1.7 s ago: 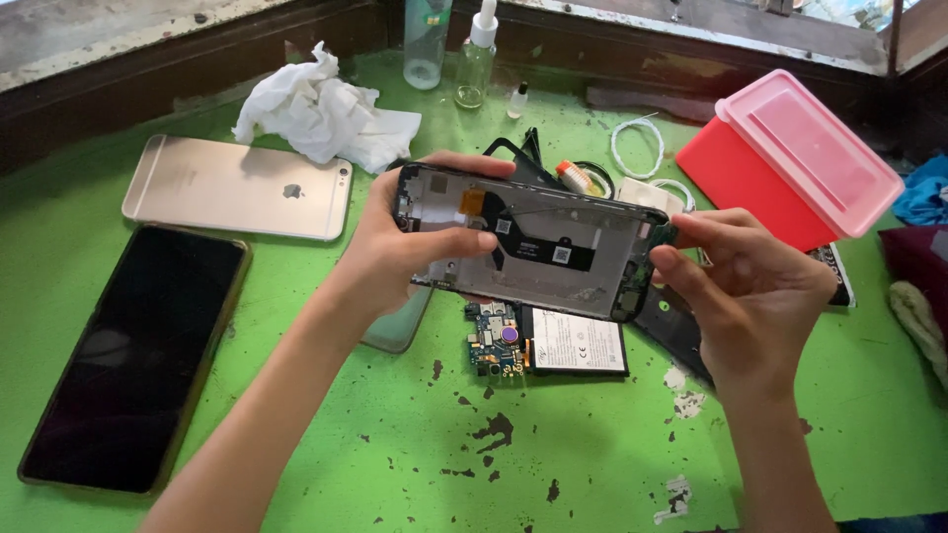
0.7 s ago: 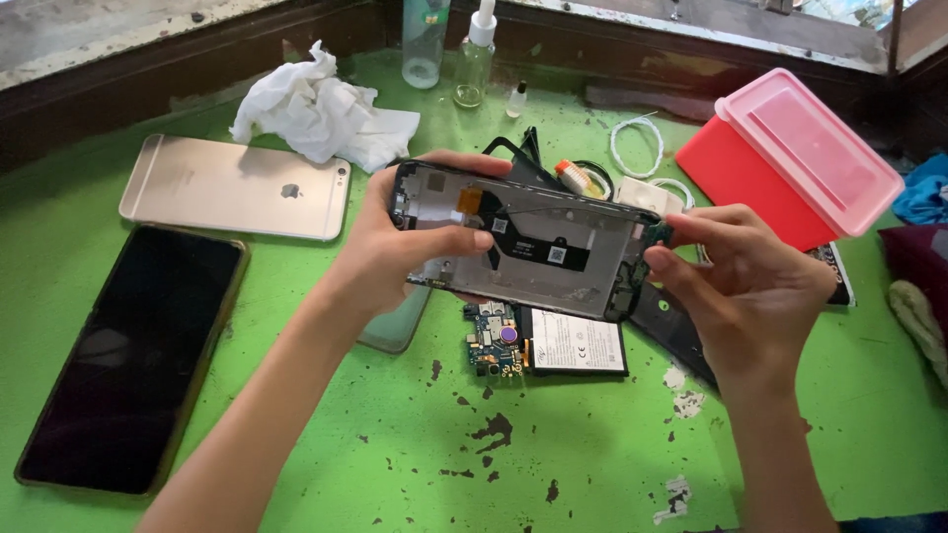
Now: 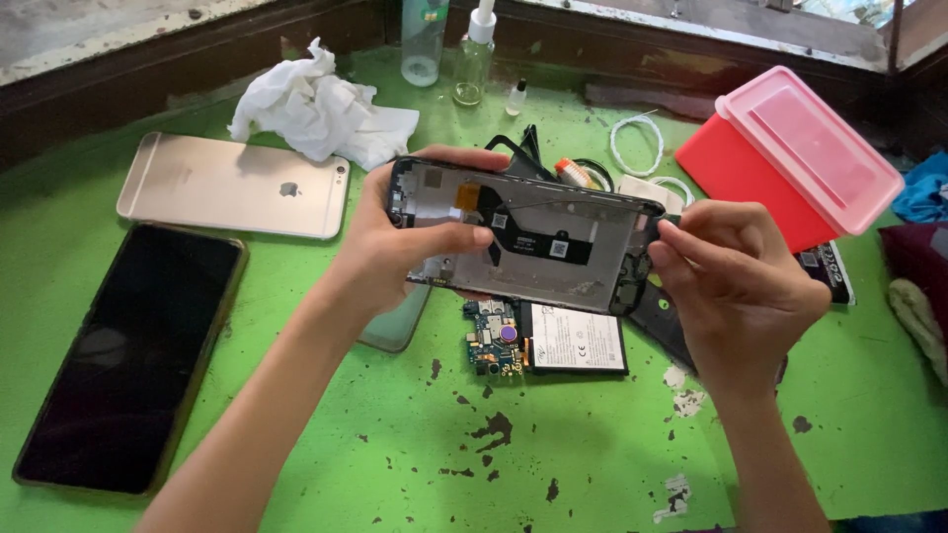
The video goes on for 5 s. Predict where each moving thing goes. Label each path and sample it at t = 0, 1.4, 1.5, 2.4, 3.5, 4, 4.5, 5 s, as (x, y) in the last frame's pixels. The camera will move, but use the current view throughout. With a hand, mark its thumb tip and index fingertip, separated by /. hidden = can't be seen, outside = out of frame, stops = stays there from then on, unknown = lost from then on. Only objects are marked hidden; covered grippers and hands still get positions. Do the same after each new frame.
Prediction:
right hand: (656, 243)/(671, 227) (660, 245)/(672, 225) (659, 251)/(677, 223) (653, 248)/(675, 218) (675, 240)/(671, 215) (663, 253)/(672, 218) (670, 246)/(673, 224) (664, 239)/(667, 215)

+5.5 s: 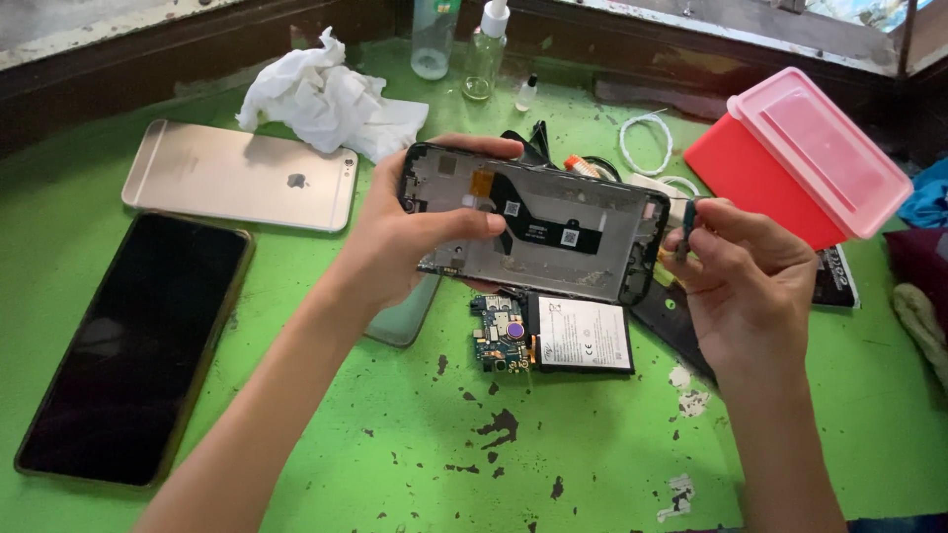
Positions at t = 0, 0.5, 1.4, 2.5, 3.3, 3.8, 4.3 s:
small blue-green circuit board with wire: (687, 231) (696, 225) (720, 233) (684, 236) (664, 234) (652, 235) (644, 240)
right hand: (695, 239)/(701, 209) (695, 242)/(697, 197) (713, 244)/(735, 252) (688, 263)/(692, 232) (679, 262)/(680, 232) (644, 294)/(666, 239) (625, 293)/(650, 256)

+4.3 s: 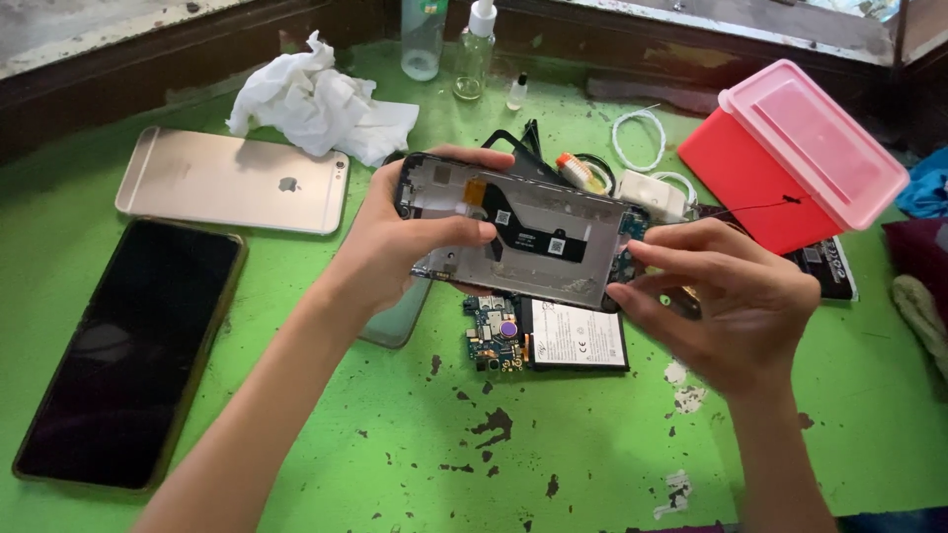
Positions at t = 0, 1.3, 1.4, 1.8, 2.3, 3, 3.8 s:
opened phone frame with black flex cable: (517, 232) (502, 219) (501, 219) (507, 222) (512, 224) (513, 227) (520, 244)
small blue-green circuit board with wire: (633, 237) (649, 229) (646, 228) (640, 231) (632, 232) (627, 236) (628, 258)
left hand: (493, 237)/(504, 167) (474, 222)/(479, 151) (473, 223)/(479, 151) (480, 227)/(486, 157) (490, 230)/(499, 160) (492, 234)/(504, 166) (504, 249)/(519, 188)
right hand: (614, 291)/(639, 253) (641, 252)/(662, 230) (639, 249)/(672, 205) (639, 257)/(660, 208) (630, 250)/(653, 213) (630, 256)/(680, 193) (629, 281)/(666, 179)

